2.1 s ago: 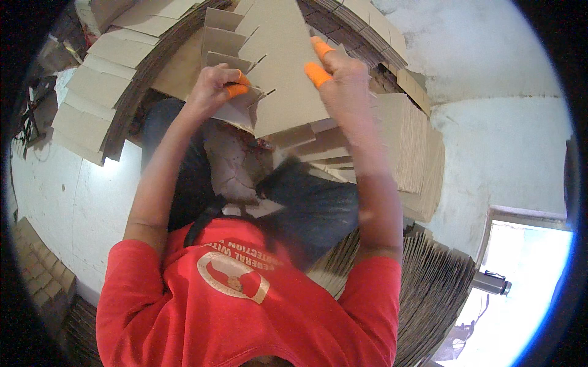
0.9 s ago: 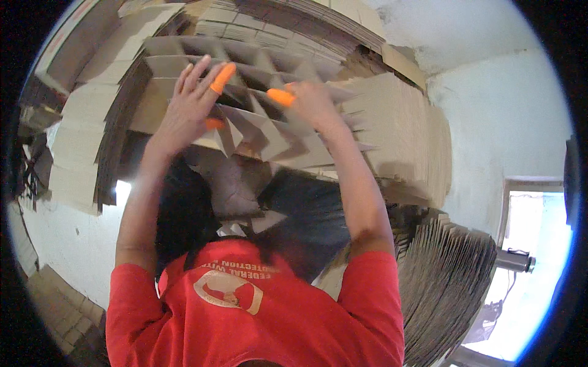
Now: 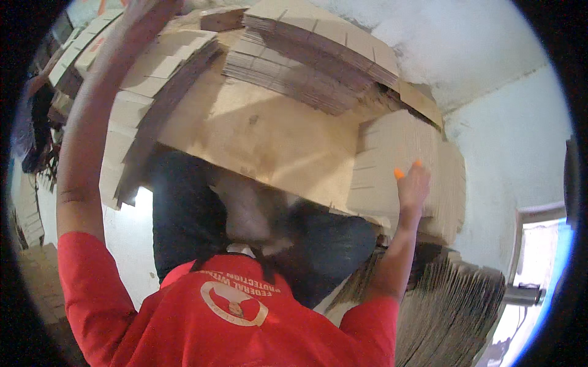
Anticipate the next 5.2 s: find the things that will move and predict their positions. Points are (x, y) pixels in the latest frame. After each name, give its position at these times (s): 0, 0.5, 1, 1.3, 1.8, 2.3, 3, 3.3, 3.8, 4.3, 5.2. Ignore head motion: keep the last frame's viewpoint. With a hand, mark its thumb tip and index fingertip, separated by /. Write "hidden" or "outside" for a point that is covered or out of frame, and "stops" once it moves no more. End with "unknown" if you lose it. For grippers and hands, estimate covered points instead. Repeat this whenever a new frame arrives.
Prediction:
cardboard divider grid: (212, 105) (144, 79) stops
short slotted cardboard sheet: (381, 165) (380, 162) (385, 161) (393, 153) (459, 111) (439, 102) (432, 113) (432, 111) (420, 109) stops
long slotted cardboard strip: (322, 32) (322, 32) (322, 32) (322, 32) (322, 32) (313, 26) (307, 45) (301, 64) (313, 118) (317, 120) (318, 153)
long slotted cardboard strip: hidden hidden hidden hidden hidden hidden hidden hidden (343, 36) (322, 32) (313, 92)
left hand: outside (160, 100)/(162, 93) (162, 94)/(161, 76) (186, 99)/(187, 80) (311, 57)/(320, 35) (339, 52)/(343, 47) (337, 67)/(347, 62) (332, 96)/(340, 89) (356, 105)/(360, 80) (345, 51)/(353, 48) (339, 112)/(343, 107)
right hand: (403, 171)/(413, 165) (407, 181)/(412, 181) (407, 173)/(411, 175) (415, 173)/(417, 172) (430, 156)/(430, 159) (426, 149)/(424, 160) (408, 147)/(409, 167) (405, 139)/(404, 159) (383, 146)/(387, 138) (385, 141)/(383, 142) (387, 144)/(386, 147)

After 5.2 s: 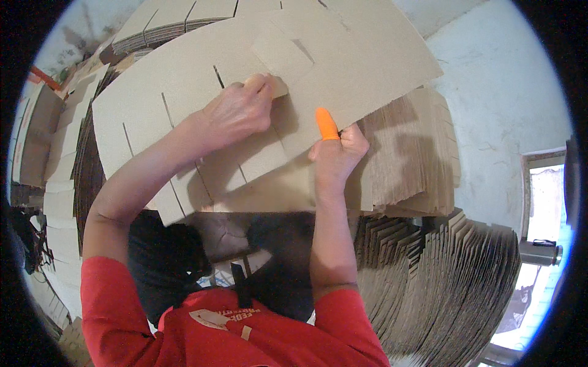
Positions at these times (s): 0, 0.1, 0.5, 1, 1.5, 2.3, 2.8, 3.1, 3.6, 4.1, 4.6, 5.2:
short slotted cardboard sheet: (349, 64) (352, 65) (339, 57) (330, 62) (341, 64) (343, 59) (327, 68) (324, 66) (327, 69) (352, 93) (250, 98) (271, 137)
long slotted cardboard strip: (193, 106) (191, 103) (206, 126) (224, 138) (234, 132) (238, 147) hidden hidden hidden hidden hidden hidden
long slotted cardboard strip: (193, 9) (193, 9) (193, 9) (191, 15) (191, 15) (203, 54) (220, 119) (237, 130) (241, 132) (217, 182) hidden hidden
long slotted cardboard strip: hidden hidden hidden hidden hidden hidden (205, 15) (205, 15) (209, 23) (184, 106) (91, 211) (107, 188)
cardboard divider grid: hidden hidden hidden hidden hidden hidden hidden hidden hidden hidden (184, 148) (193, 157)
left hand: (249, 107)/(251, 98) (244, 106)/(248, 96) (270, 163)/(276, 138) (238, 23)/(245, 10) (250, 19)/(262, 3) (264, 74)/(271, 63) (272, 159)/(284, 133) (251, 22)/(249, 1) (254, 33)/(268, 16) (266, 111)/(268, 100) (138, 176)/(119, 130) (164, 179)/(159, 151)
right hand: (328, 125)/(326, 132) (330, 128)/(328, 133) (315, 122)/(317, 120) (309, 118)/(310, 119) (318, 120)/(322, 130) (309, 117)/(317, 126) (317, 118)/(323, 123) (315, 120)/(321, 128) (313, 118)/(320, 121) (315, 133)/(319, 128) (243, 100)/(245, 93) (320, 192)/(326, 166)

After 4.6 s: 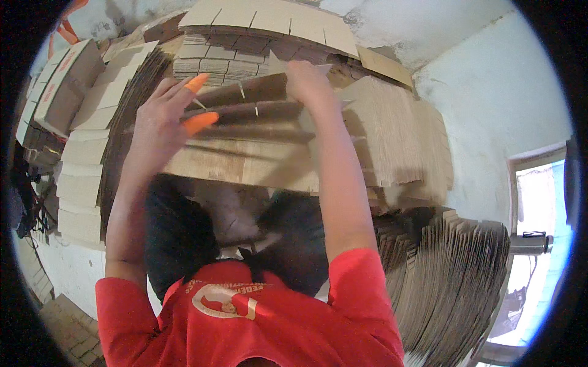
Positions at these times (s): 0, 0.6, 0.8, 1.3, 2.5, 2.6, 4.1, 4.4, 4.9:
short slotted cardboard sheet: (299, 87) (308, 120) (311, 121) (312, 124) hidden hidden hidden hidden hidden
long slotted cardboard strip: (234, 89) (220, 96) (241, 90) (244, 88) hidden hidden hidden hidden hidden
cardboard divider grid: (248, 110) (244, 127) (255, 128) (253, 128) (218, 133) (219, 133) (218, 122) (217, 123) (221, 122)
short slotted cardboard sheet: (363, 128) (363, 128) (363, 128) (358, 131) (328, 109) (330, 110) (284, 113) (275, 114) (278, 119)
left hand: (210, 118)/(209, 75) (214, 138)/(220, 111) (216, 142)/(218, 134) (204, 106)/(205, 99) (241, 154)/(242, 144) (241, 154)/(242, 144) (214, 74)/(218, 68) (211, 74)/(213, 65) (216, 74)/(219, 64)
right hand: (294, 87)/(295, 83) (343, 168)/(348, 148) (339, 174)/(336, 153) (373, 152)/(382, 144) (369, 115)/(380, 82) (370, 115)/(381, 82) (324, 128)/(324, 100) (310, 120)/(305, 92) (314, 155)/(307, 110)

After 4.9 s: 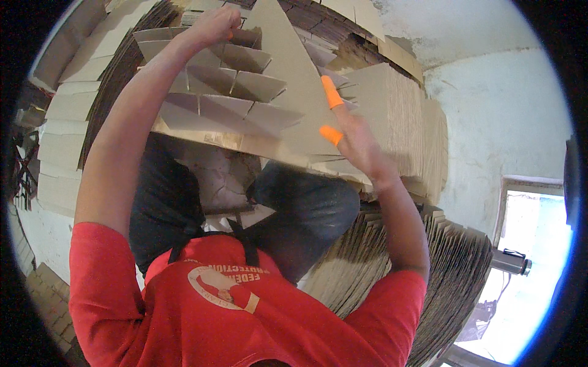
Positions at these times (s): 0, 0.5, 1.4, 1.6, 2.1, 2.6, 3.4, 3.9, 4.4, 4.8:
cardboard divider grid: (225, 83) (251, 83) (248, 97) (248, 97) (205, 84) (199, 82) (247, 88) (254, 95) (244, 94) (173, 80)
short slotted cardboard sheet: (294, 87) (276, 86) (286, 96) (286, 96) hidden hidden (287, 83) (293, 98) (289, 91) hidden
short slotted cardboard sheet: (367, 101) (367, 101) (383, 113) (443, 89) (295, 67) (270, 72) (243, 84) (240, 88) (244, 89) hidden
short slotted cardboard sheet: hidden hidden hidden (375, 128) (375, 128) (375, 128) (375, 128) (371, 118) (423, 82) (198, 81)
left hand: (226, 32)/(231, 22) (223, 32)/(229, 19) (170, 96)/(169, 75) (177, 102)/(174, 77) (215, 110)/(217, 99) (216, 108)/(216, 102) (216, 107)/(218, 92) (185, 107)/(186, 85) (169, 105)/(164, 86) (176, 105)/(174, 99)
right hand: (324, 132)/(326, 83) (310, 128)/(307, 106) (402, 137)/(408, 139) (439, 139)/(455, 137) (357, 94)/(378, 57) (311, 87)/(322, 49) (300, 107)/(306, 82) (392, 144)/(401, 140) (431, 138)/(459, 122) (310, 78)/(322, 33)

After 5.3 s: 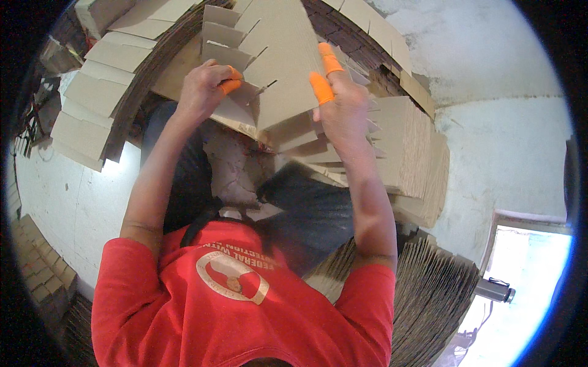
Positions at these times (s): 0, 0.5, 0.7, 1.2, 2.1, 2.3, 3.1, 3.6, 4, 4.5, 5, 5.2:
cardboard divider grid: (234, 64) (280, 80) (273, 74) (274, 84) (121, 15) (127, 32) (183, 5) stops
short slotted cardboard sheet: (285, 64) (243, 73) (243, 63) hidden hidden hidden hidden hidden hidden hidden hidden hidden
short slotted cardboard sheet: (390, 142) (390, 142) (390, 142) (390, 142) (390, 142) (386, 137) (484, 133) (459, 106) (441, 108) (443, 109) (442, 106) (441, 105)
long slotted cardboard strip: hidden hidden hidden (347, 8) (347, 8) (347, 8) (347, 8) (341, 10) (349, 10) (320, 20) (311, 21) (311, 27)
left hand: (237, 83)/(236, 78) (243, 81)/(241, 75) (247, 88)/(251, 69) (271, 66)/(299, 52) (158, 10)/outside (165, 37)/(168, 33) (255, 11)/outside (362, 40)/(373, 29) (376, 28)/(386, 25) (354, 47)/(362, 44) (343, 48)/(352, 43) (342, 57)/(350, 52)
right hand: (312, 80)/(318, 46) (265, 117)/(267, 96) (299, 89)/(309, 73) (311, 126)/(319, 101) (400, 144)/(414, 136) (394, 159)/(404, 151) (434, 154)/(434, 150) (414, 133)/(412, 134) (398, 130)/(397, 134) (393, 132)/(392, 138) stops

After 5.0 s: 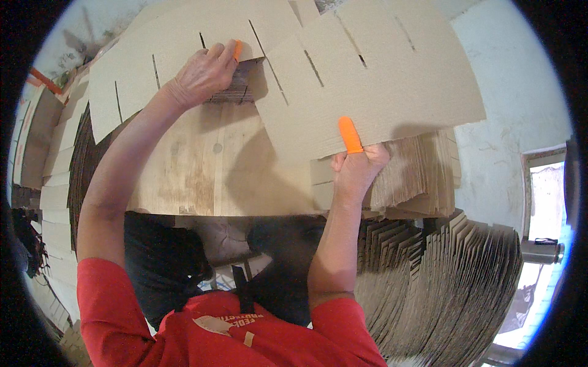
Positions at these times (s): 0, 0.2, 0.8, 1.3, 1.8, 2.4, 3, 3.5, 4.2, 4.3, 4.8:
short slotted cardboard sheet: (367, 78) (363, 78) (364, 75) (365, 76) (349, 74) (351, 78) (360, 72) (339, 84) (334, 84) stops
long slotted cardboard strip: (184, 60) (186, 67) (184, 97) (186, 114) (216, 139) (219, 141) (226, 157) hidden hidden hidden hidden
long slotted cardboard strip: hidden hidden (191, 21) (191, 21) (191, 21) (197, 25) (204, 72) (215, 140) (221, 138) (218, 139) (225, 156)
long slotted cardboard strip: hidden hidden hidden hidden hidden hidden hidden (210, 22) (186, 28) (182, 28) (198, 70)
left hand: (221, 70)/(226, 57) (225, 82)/(229, 70) (228, 122)/(233, 107) (233, 155)/(241, 131) (251, 39)/(248, 13) (250, 32)/(259, 17) (255, 97)/(256, 90) (275, 117)/(277, 78) (251, 22)/(251, 20) (252, 26)/(256, 19) (252, 89)/(255, 80)
right hand: (342, 138)/(345, 144) (335, 136)/(339, 144) (333, 129)/(337, 142) (319, 129)/(338, 160) (311, 141)/(305, 135) (315, 142)/(307, 139) (314, 134)/(310, 142) (309, 143)/(311, 144) (308, 140)/(310, 152) (306, 138)/(310, 152) (304, 130)/(307, 141)

